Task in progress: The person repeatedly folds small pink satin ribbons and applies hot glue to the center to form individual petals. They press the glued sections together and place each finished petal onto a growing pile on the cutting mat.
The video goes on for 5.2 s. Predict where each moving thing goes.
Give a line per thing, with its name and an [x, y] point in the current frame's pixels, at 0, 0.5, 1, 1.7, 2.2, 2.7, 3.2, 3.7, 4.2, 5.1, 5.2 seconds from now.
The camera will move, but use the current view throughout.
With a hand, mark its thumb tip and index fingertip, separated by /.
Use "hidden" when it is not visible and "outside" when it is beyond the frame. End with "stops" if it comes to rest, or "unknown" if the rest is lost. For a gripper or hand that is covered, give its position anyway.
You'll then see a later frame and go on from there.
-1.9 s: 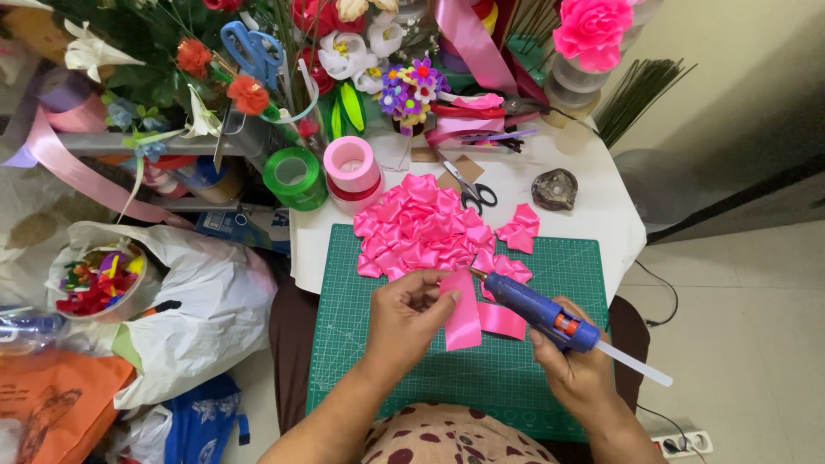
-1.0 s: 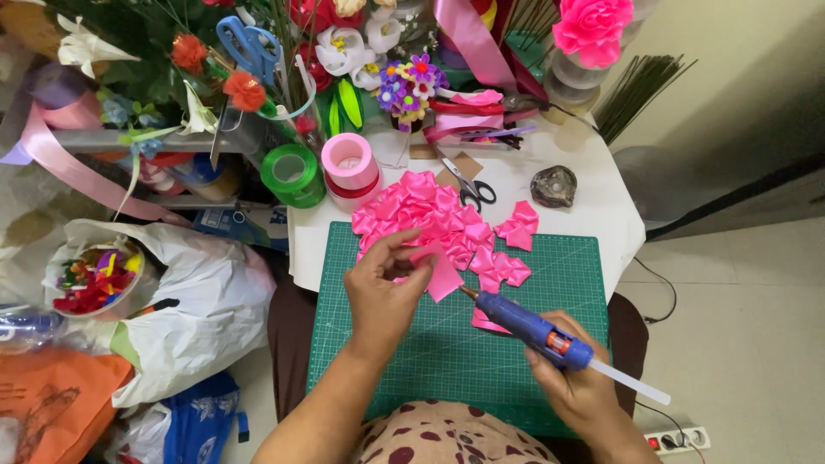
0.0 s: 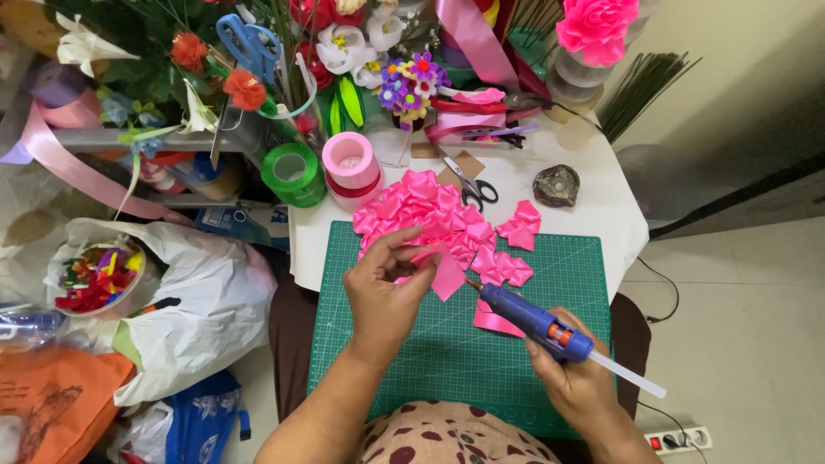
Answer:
blue hot glue gun: [536, 324] [534, 315] [562, 200] [564, 215] stops
pink satin ribbon piece: [441, 271] [441, 270] [449, 265] [477, 280] [482, 279] [485, 278] [486, 278] [478, 269] [481, 267] [485, 284] [485, 292]
left hand: [439, 258]/[423, 228] [434, 256]/[419, 227] [446, 260]/[434, 234] [481, 276]/[471, 246] [473, 280]/[463, 243] [471, 281]/[465, 243] [470, 282]/[463, 242] [473, 288]/[456, 235] [469, 288]/[454, 240] [465, 278]/[467, 276] [470, 283]/[473, 279]
right hand: [528, 340]/[533, 341] [529, 331]/[541, 340] [568, 227]/[576, 194] [495, 304]/[494, 283] [486, 297]/[490, 293] [486, 297]/[489, 295] [482, 294]/[486, 294] [483, 287]/[496, 267] [486, 283]/[508, 258] [518, 288]/[513, 266] [517, 293]/[502, 280]

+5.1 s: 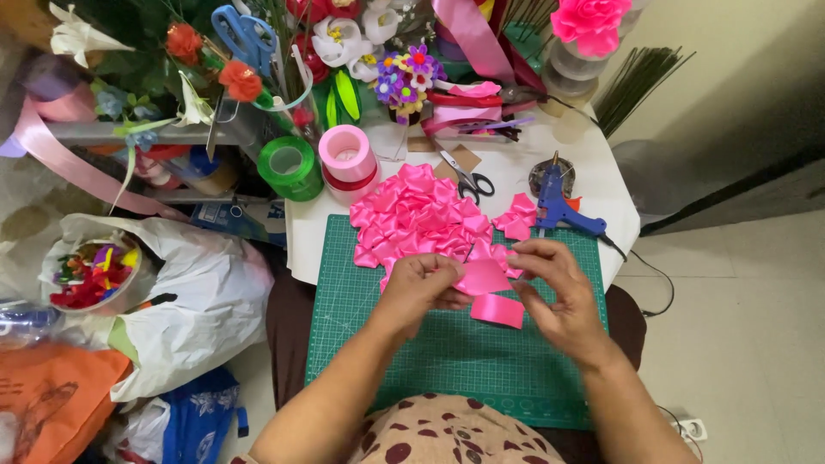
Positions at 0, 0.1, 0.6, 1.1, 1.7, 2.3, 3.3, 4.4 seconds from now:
blue hot glue gun: [557, 206] [557, 206] [557, 206] [557, 206] [557, 206] [557, 206] [557, 206] [555, 271]
pink satin ribbon piece: [481, 277] [481, 285] [487, 285] [483, 282] [481, 282] [483, 283] [484, 272] [444, 255]
left hand: [461, 271]/[463, 269] [466, 276]/[469, 272] [473, 284]/[462, 247] [476, 289]/[464, 248] [479, 289]/[469, 244] [478, 298]/[468, 240] [478, 287]/[452, 241] [445, 266]/[411, 216]
right hand: [513, 281]/[508, 258] [512, 285]/[497, 272] [499, 290]/[496, 294] [497, 292]/[501, 291] [492, 288]/[499, 289] [486, 294]/[494, 283] [487, 288]/[494, 287] [544, 292]/[541, 279]

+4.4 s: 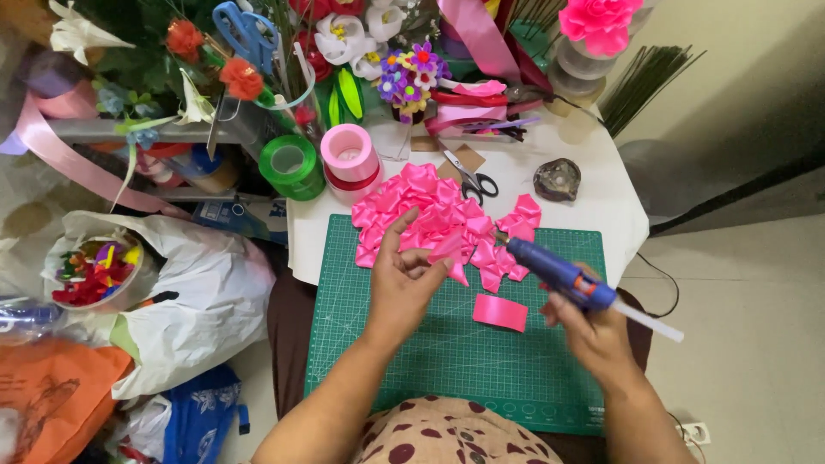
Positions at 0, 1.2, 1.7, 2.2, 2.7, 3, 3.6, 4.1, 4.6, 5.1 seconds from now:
blue hot glue gun: [561, 273] [534, 308] [534, 309] [544, 312] [540, 309] [539, 308] [568, 204] [562, 192] [565, 207] [565, 207]
pink satin ribbon piece: [447, 255] [455, 257] [456, 257] [454, 259] [460, 266] [460, 266] [453, 264] [452, 257] [466, 269] [472, 270]
left hand: [448, 266]/[415, 215] [455, 265]/[421, 213] [456, 267]/[423, 213] [453, 267]/[427, 216] [462, 274]/[459, 256] [463, 272]/[462, 256] [456, 271]/[446, 237] [454, 267]/[438, 230] [463, 275]/[449, 234] [472, 289]/[456, 238]
right hand: [549, 294]/[545, 280] [527, 323]/[529, 318] [527, 325]/[530, 320] [536, 326]/[537, 314] [531, 323]/[536, 317] [531, 323]/[534, 318] [560, 221]/[579, 200] [572, 216]/[576, 194] [475, 297]/[475, 295] [481, 288]/[483, 292]

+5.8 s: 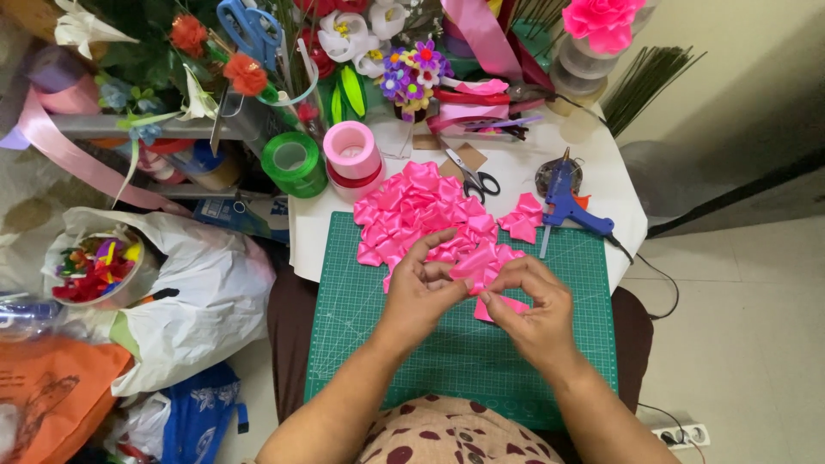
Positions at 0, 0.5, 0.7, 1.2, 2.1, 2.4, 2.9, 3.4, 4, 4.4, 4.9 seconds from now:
pink satin ribbon piece: [473, 267] [471, 269] [476, 271] [485, 272] [484, 277] [486, 279] [485, 279] [482, 285] stops
left hand: [473, 286]/[456, 231] [471, 286]/[453, 231] [473, 291]/[454, 234] [472, 298]/[462, 239] [473, 301]/[461, 238] [472, 301]/[460, 239] [475, 301]/[462, 242] [483, 296]/[472, 240] [474, 291]/[465, 242] [475, 288]/[462, 242] [481, 297]/[475, 251]
right hand: [480, 290]/[488, 292] [478, 302]/[482, 301] [480, 295]/[481, 295] [479, 294]/[487, 296] [477, 291]/[490, 294] [468, 292]/[481, 300] [494, 275]/[502, 241] [483, 284]/[491, 254] [485, 280]/[501, 258] [490, 281]/[486, 275] [493, 290]/[507, 244]

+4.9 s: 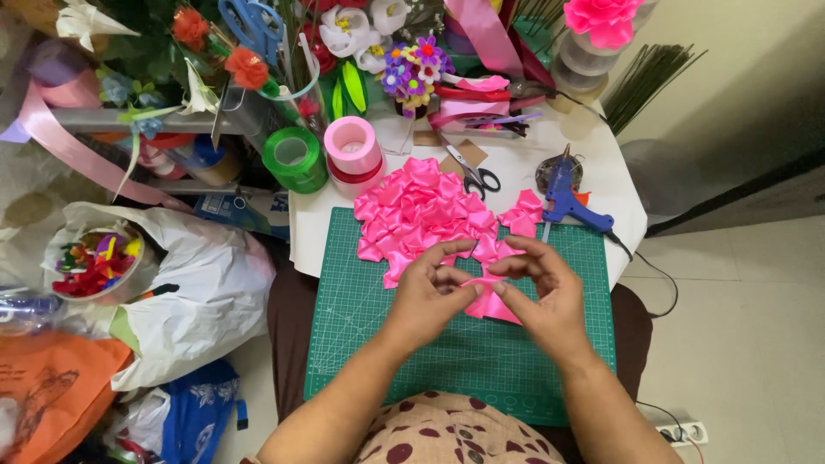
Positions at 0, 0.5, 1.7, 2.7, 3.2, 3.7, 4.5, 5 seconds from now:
pink satin ribbon piece: [485, 286] [488, 283] [478, 276] [468, 280] [476, 293] [431, 253] hidden hidden
left hand: [481, 291]/[475, 246] [480, 289]/[490, 275] [475, 276]/[475, 258] [468, 274]/[456, 251] [478, 295]/[461, 253] [438, 256]/[432, 226] [432, 202]/[427, 202] [487, 281]/[483, 279]
right hand: [493, 285]/[507, 239] [496, 276]/[512, 245] [498, 279]/[487, 266] [482, 280]/[481, 266] [480, 297]/[476, 295] [511, 290]/[506, 276] [499, 318]/[502, 319] [499, 286]/[494, 270]

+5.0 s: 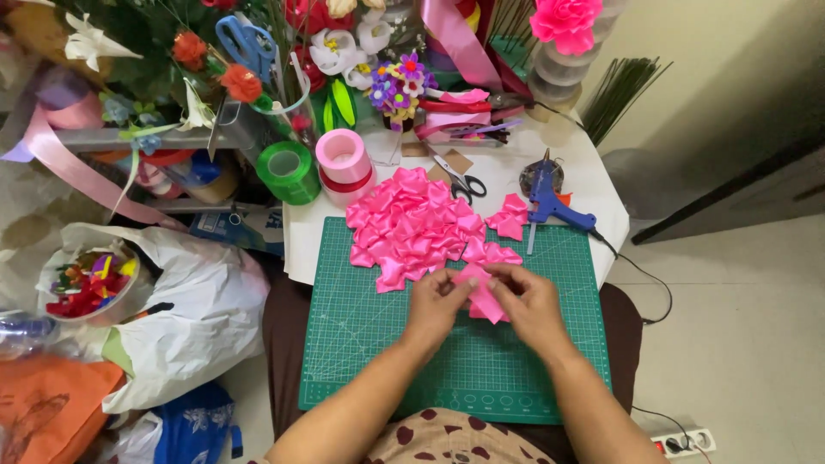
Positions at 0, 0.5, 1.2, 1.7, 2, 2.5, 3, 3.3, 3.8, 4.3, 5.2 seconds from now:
blue hot glue gun: [548, 202] [544, 199] [532, 314] [532, 316] [534, 317] [536, 317] [526, 334] [514, 335] [513, 334] [511, 333] [544, 187]
pink satin ribbon piece: [480, 291] [456, 282] [439, 296] [442, 304] [443, 303] [446, 305] [427, 275] [423, 268] [422, 267] [424, 269] [434, 281]
left hand: [477, 280]/[473, 278] [447, 278]/[433, 257] [446, 273]/[443, 276] [450, 278]/[446, 283] [450, 279]/[447, 286] [452, 280]/[451, 284] [427, 251]/[424, 250] [426, 246]/[418, 244] [425, 246]/[418, 244] [427, 249]/[419, 247] [442, 271]/[423, 232]
right hand: [488, 283]/[482, 267] [562, 224]/[565, 187] [523, 335]/[527, 314] [522, 334]/[525, 325] [523, 334]/[525, 325] [524, 334]/[528, 325] [519, 356]/[519, 340] [509, 355]/[509, 341] [508, 351]/[512, 347] [507, 353]/[510, 346] [553, 212]/[561, 182]

